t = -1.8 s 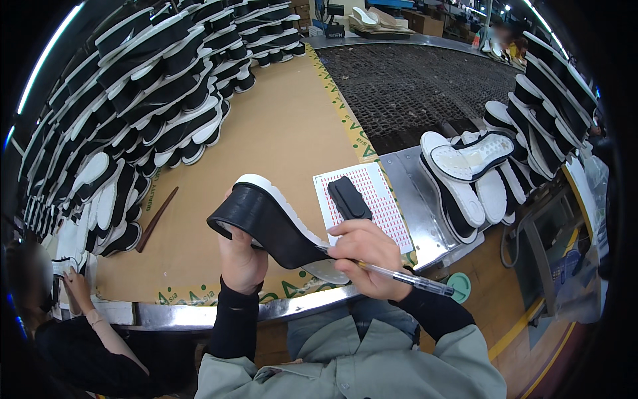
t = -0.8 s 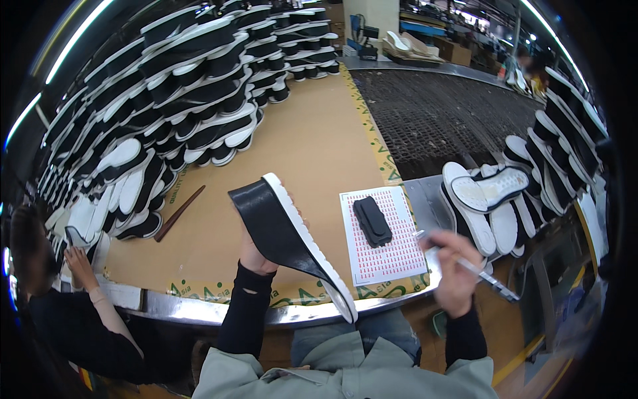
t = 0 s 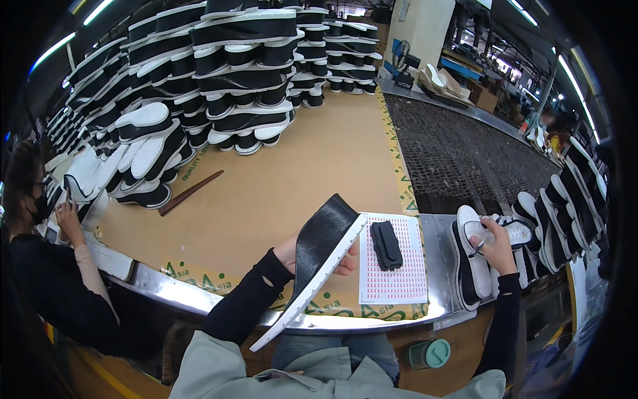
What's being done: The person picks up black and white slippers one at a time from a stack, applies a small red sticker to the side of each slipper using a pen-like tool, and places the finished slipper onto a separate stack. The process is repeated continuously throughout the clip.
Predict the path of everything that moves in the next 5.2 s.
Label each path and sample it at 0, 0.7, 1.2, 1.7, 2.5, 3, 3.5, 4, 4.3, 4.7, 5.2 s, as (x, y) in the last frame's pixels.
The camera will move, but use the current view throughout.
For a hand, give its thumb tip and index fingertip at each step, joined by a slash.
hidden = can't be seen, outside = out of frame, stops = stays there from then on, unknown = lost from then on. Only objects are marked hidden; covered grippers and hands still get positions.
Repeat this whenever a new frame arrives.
black and white wedge slipper sole: (317, 261) (304, 242) (229, 194) (244, 196) stops
black and white wedge slipper sole: (501, 233) (499, 237) (530, 243) (427, 283) (403, 265) (387, 265) (373, 243) (356, 265) (355, 263) (349, 263) (343, 270)
clear pen with black cap: (480, 245) (458, 258) (563, 296) (519, 255) (464, 241) (452, 229) (394, 291) (385, 302) (389, 306) (388, 297) (421, 280)
left hand: (333, 228)/(353, 247) (282, 182)/(285, 181) (191, 184)/(176, 182) (351, 223)/(357, 201) (362, 259)/(371, 269) (353, 250)/(369, 264) (358, 261)/(358, 235) (350, 248)/(323, 216) (347, 239)/(319, 221) (303, 206)/(278, 167) (322, 256)/(321, 234)
right hand: (475, 241)/(484, 222) (465, 244)/(471, 232) (573, 262)/(572, 250) (512, 228)/(502, 219) (460, 220)/(459, 208) (446, 212)/(443, 205) (373, 282)/(380, 250) (361, 296)/(363, 266) (363, 300)/(365, 269) (360, 292)/(356, 269) (412, 262)/(396, 243)

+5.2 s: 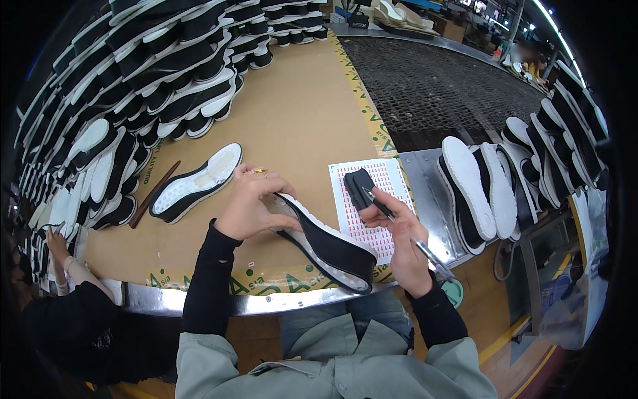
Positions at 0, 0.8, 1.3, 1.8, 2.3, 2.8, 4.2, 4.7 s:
black and white wedge slipper sole: (317, 239) (313, 240) (312, 239) (316, 243) (316, 242) (315, 241) (301, 230) (308, 237)
clear pen with black cap: (411, 235) (369, 222) (366, 243) (393, 247) (379, 224) (369, 224) (402, 304) (408, 302)
left hand: (295, 226)/(288, 202) (300, 234)/(295, 205) (298, 234)/(294, 207) (297, 235)/(295, 207) (308, 250)/(317, 191) (310, 251)/(316, 186) (350, 292)/(365, 254) (353, 285)/(371, 241)
right hand: (396, 216)/(374, 195) (324, 223)/(321, 223) (331, 226)/(325, 214) (352, 232)/(346, 217) (334, 238)/(331, 229) (328, 242)/(332, 234) (371, 280)/(380, 274) (378, 271)/(386, 270)

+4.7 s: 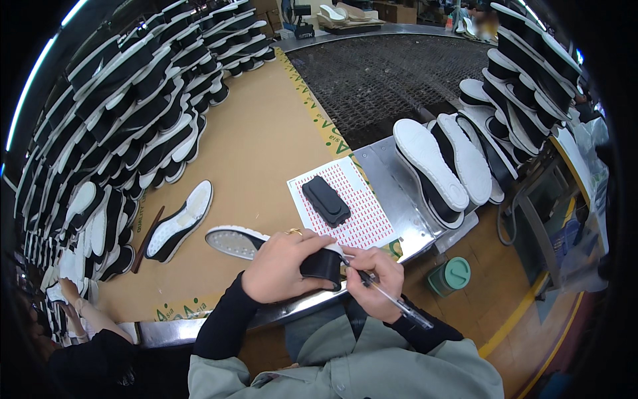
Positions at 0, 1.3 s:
black and white wedge slipper sole: (274, 249) (266, 216)
clear pen with black cap: (385, 292) (362, 277)
left hand: (327, 285)/(333, 241) (234, 202)/(240, 177)
right hand: (348, 268)/(354, 265) (313, 247)/(318, 244)

